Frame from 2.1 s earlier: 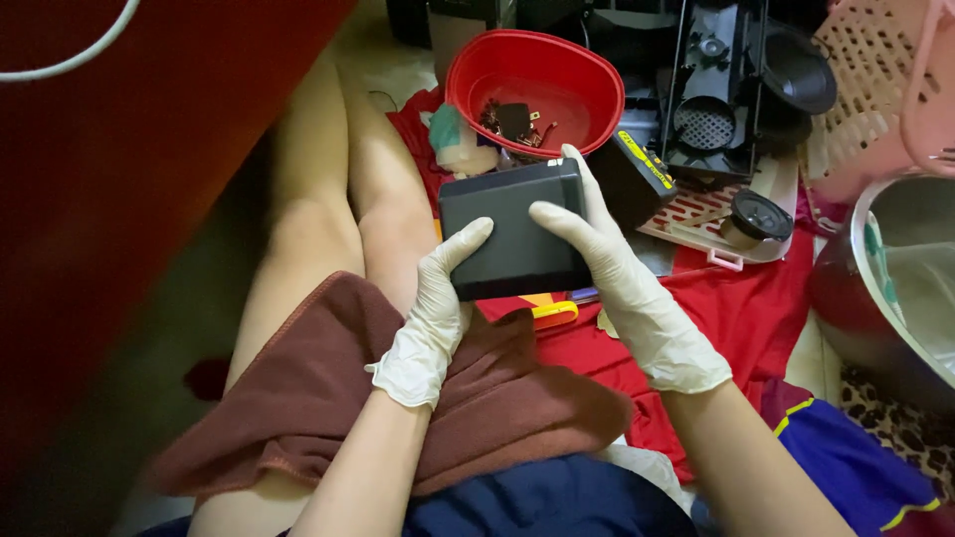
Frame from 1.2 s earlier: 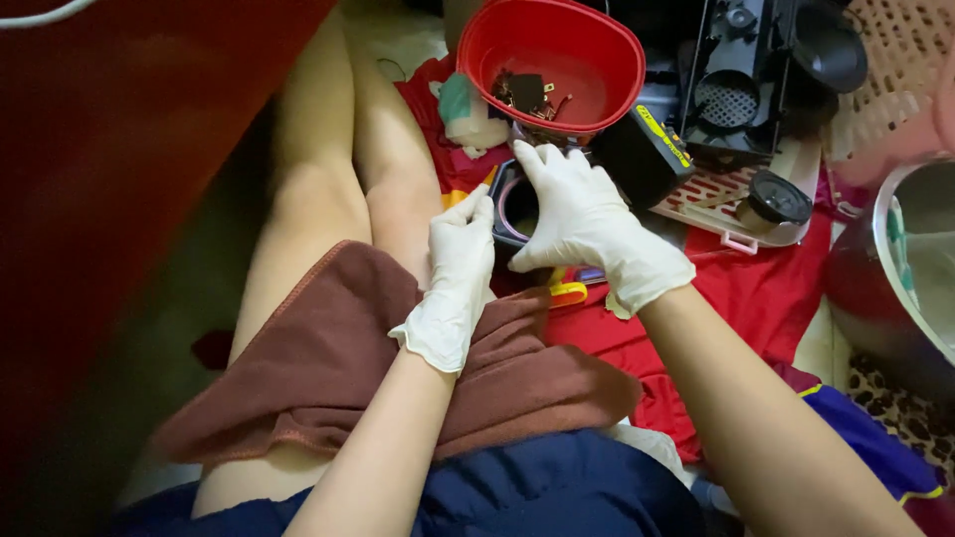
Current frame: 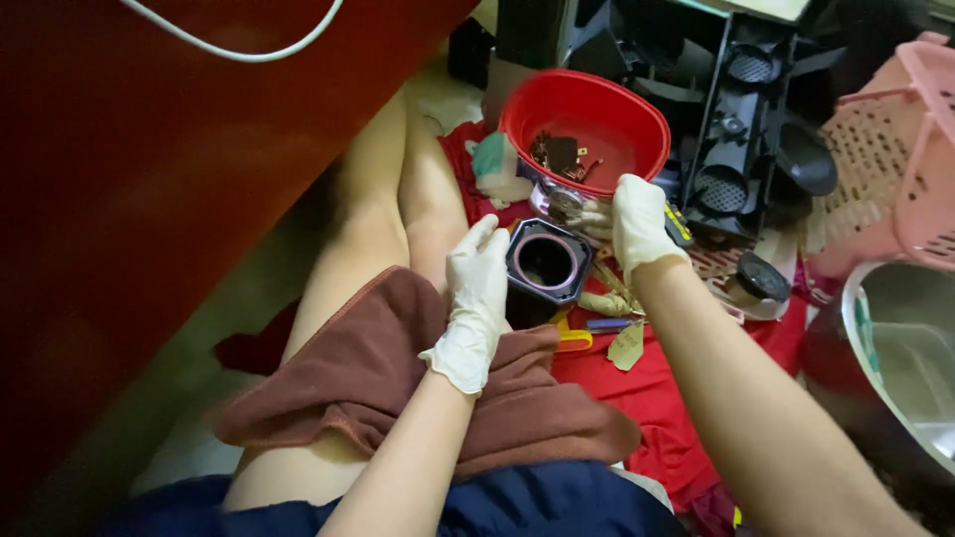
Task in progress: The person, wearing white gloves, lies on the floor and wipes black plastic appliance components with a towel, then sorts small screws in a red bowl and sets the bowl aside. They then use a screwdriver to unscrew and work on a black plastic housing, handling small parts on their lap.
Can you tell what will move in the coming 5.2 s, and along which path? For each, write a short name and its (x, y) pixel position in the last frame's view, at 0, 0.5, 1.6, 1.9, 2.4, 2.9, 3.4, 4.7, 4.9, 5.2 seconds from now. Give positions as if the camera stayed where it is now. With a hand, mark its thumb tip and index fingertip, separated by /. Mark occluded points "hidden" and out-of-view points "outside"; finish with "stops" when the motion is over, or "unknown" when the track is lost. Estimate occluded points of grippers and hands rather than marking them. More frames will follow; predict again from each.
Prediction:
black plastic speaker housing: (545, 272) (564, 308) stops
red plastic bowl: (583, 133) (513, 159) (479, 263) (476, 263) (479, 273) (496, 266) (497, 263) (488, 282) stops
handful of small screws: (560, 163) (560, 163) (560, 163) (560, 163) (456, 288) hidden hidden (465, 231) (452, 259) (465, 261)
flat brown scrap piece: (561, 152) (561, 152) (413, 292) (447, 297) (513, 307) stops
thin red wire: hidden hidden hidden hidden hidden hidden hidden (435, 201) (406, 195) (436, 222)
left hand: (507, 228)/(492, 213) (356, 171)/(367, 152) (372, 235)/(384, 217) (362, 237)/(379, 220) (379, 240)/(389, 216) (436, 236)/(427, 209) (435, 232)/(425, 208) (445, 178)/(448, 169) (431, 216)/(439, 207) (421, 231)/(433, 223)
right hand: (632, 178)/(622, 191) (595, 200)/(591, 226) (389, 305)/(388, 289) (513, 265)/(511, 263) (471, 279)/(488, 278) (453, 265)/(450, 266) (431, 236)/(423, 235) (411, 219)/(423, 218) (394, 242)/(406, 241) (437, 241)/(425, 244)

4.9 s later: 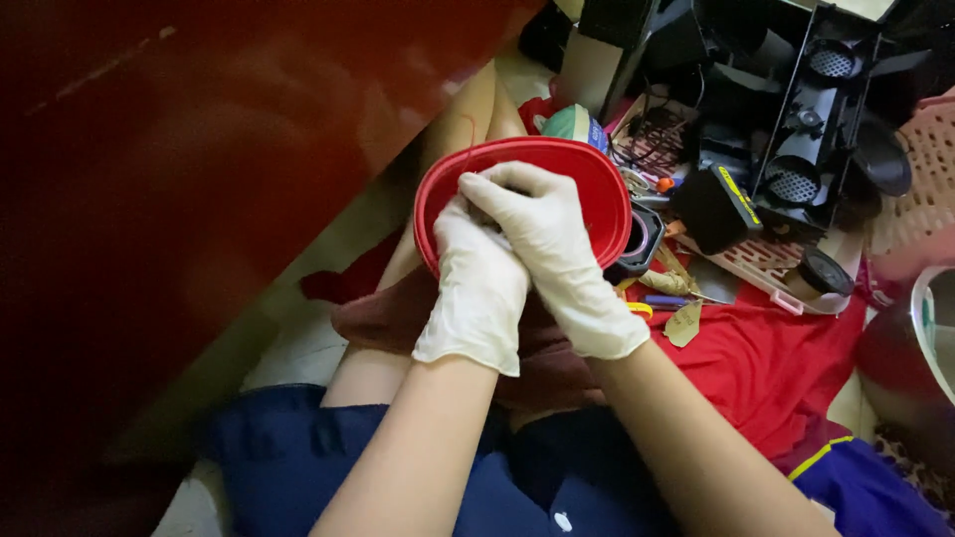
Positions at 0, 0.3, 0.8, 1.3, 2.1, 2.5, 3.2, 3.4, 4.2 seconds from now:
handful of small screws: (488, 221) (497, 227) (523, 229) (527, 231) (515, 237) (518, 240) (516, 253) (514, 255) (522, 246)
thin red wire: (470, 134) (485, 175) (498, 179) (509, 259) (599, 241) hidden hidden hidden hidden
left hand: (488, 163)/(493, 158) (471, 180)/(481, 177) (486, 191)/(504, 187) (501, 199)/(529, 173) (480, 209)/(509, 182) (469, 217)/(507, 187) (472, 212)/(505, 192) (471, 212)/(505, 192) (470, 217)/(515, 190)
right hand: (460, 175)/(469, 178) (505, 179)/(490, 182) (532, 162)/(502, 172) (586, 178)/(591, 179) (564, 188)/(581, 173) (579, 230)/(573, 194) (501, 243)/(506, 215) (496, 245)/(507, 224) (577, 189)/(571, 194)

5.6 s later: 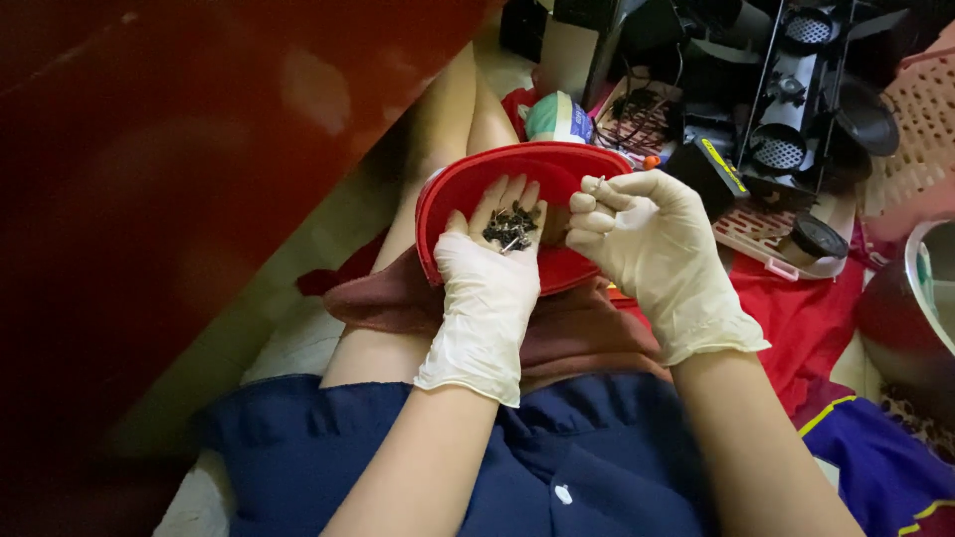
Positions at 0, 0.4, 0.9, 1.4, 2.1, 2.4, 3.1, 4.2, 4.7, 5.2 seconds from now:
few silver screws: (600, 186) (581, 186) (548, 196) (565, 180) hidden hidden (587, 218) (519, 234) (549, 197) (566, 182)
right hand: (607, 185)/(597, 176) (572, 169)/(582, 184) (544, 215)/(555, 182) (566, 186)/(569, 176) (508, 226)/(513, 199) (508, 217)/(517, 193) (576, 164)/(568, 181) (524, 230)/(527, 215) (549, 182)/(573, 213) (574, 166)/(562, 184)

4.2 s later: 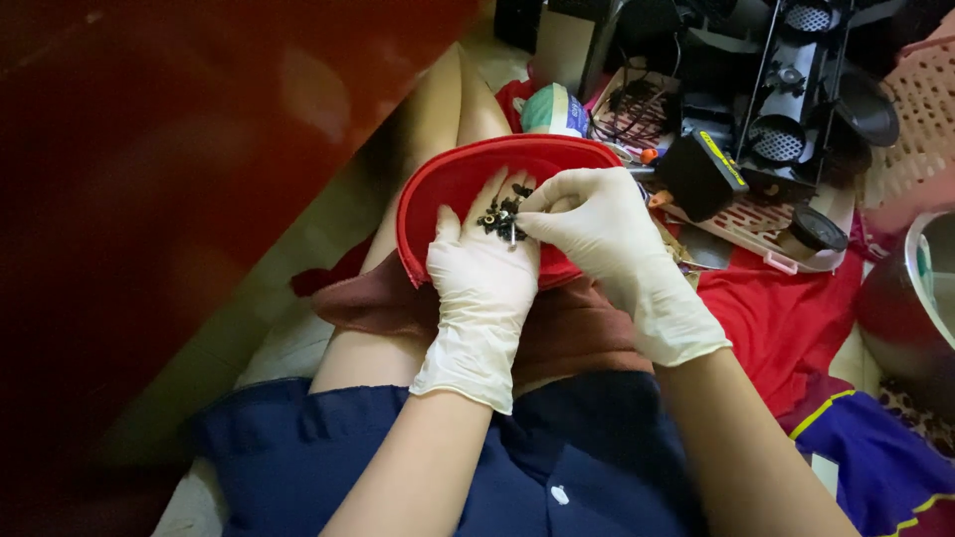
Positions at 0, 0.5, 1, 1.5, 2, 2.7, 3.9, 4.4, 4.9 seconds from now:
handful of small screws: (504, 216) (506, 217) (506, 214) (494, 203) (476, 212) (463, 218) (459, 221) (456, 220) (457, 211)
few silver screws: (513, 230) (543, 191) (560, 176) (622, 223) hidden hidden hidden hidden hidden
left hand: (441, 206)/(498, 171) (439, 207)/(492, 171) (436, 202)/(490, 167) (456, 174)/(498, 152) (443, 186)/(467, 173) (432, 188)/(453, 172) (431, 199)/(452, 181) (429, 195)/(457, 170) (426, 182)/(459, 158)
right hand: (519, 226)/(521, 210) (543, 176)/(568, 208) (568, 159)/(556, 178) (613, 197)/(602, 192) (552, 214)/(549, 230) (523, 238)/(544, 240) (511, 237)/(518, 234) (490, 228)/(495, 213) (505, 200)/(513, 187)

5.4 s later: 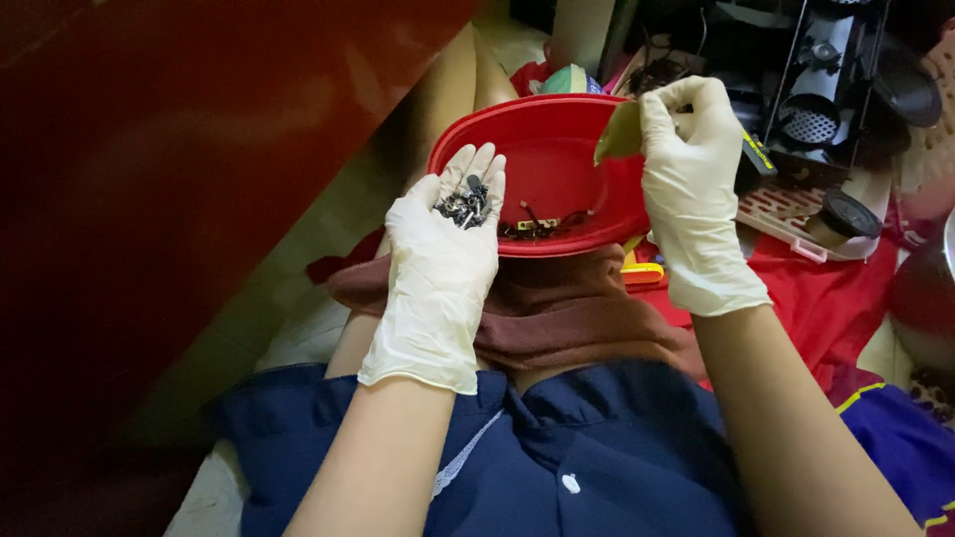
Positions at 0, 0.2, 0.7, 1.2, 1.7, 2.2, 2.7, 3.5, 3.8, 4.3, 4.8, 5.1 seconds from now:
flat brown scrap piece: (619, 133) (622, 139) (625, 143) (585, 185) hidden hidden hidden hidden hidden hidden hidden hidden
right hand: (650, 104)/(657, 108) (652, 109)/(659, 116) (654, 114)/(663, 117) (592, 154)/(614, 146) (563, 202)/(539, 219) (576, 206)/(540, 215) (599, 221)/(560, 239) (577, 200)/(540, 208) (571, 210)/(533, 222) (566, 211)/(526, 215) (562, 209)/(517, 216) (571, 217)/(524, 226)

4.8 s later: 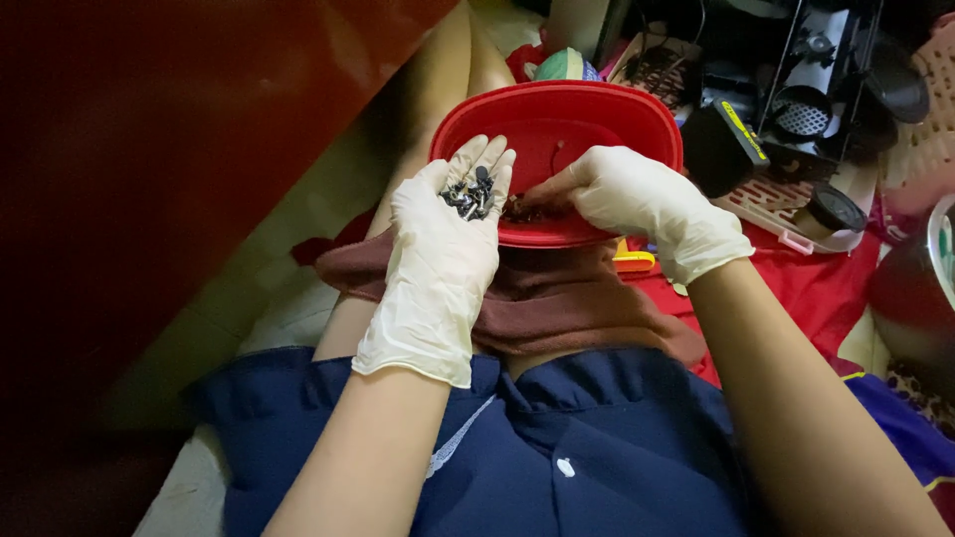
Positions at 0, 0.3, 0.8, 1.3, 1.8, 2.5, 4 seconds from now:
left hand: (440, 164)/(476, 140) (437, 164)/(472, 140) (439, 161)/(475, 138) (434, 164)/(470, 140) (425, 164)/(458, 143) (426, 164)/(461, 141) (439, 171)/(460, 158)
right hand: (567, 196)/(520, 202) (575, 204)/(527, 213) (583, 188)/(530, 192) (571, 192)/(521, 203) (555, 208)/(504, 213) (507, 208)/(504, 197) (557, 165)/(550, 159)

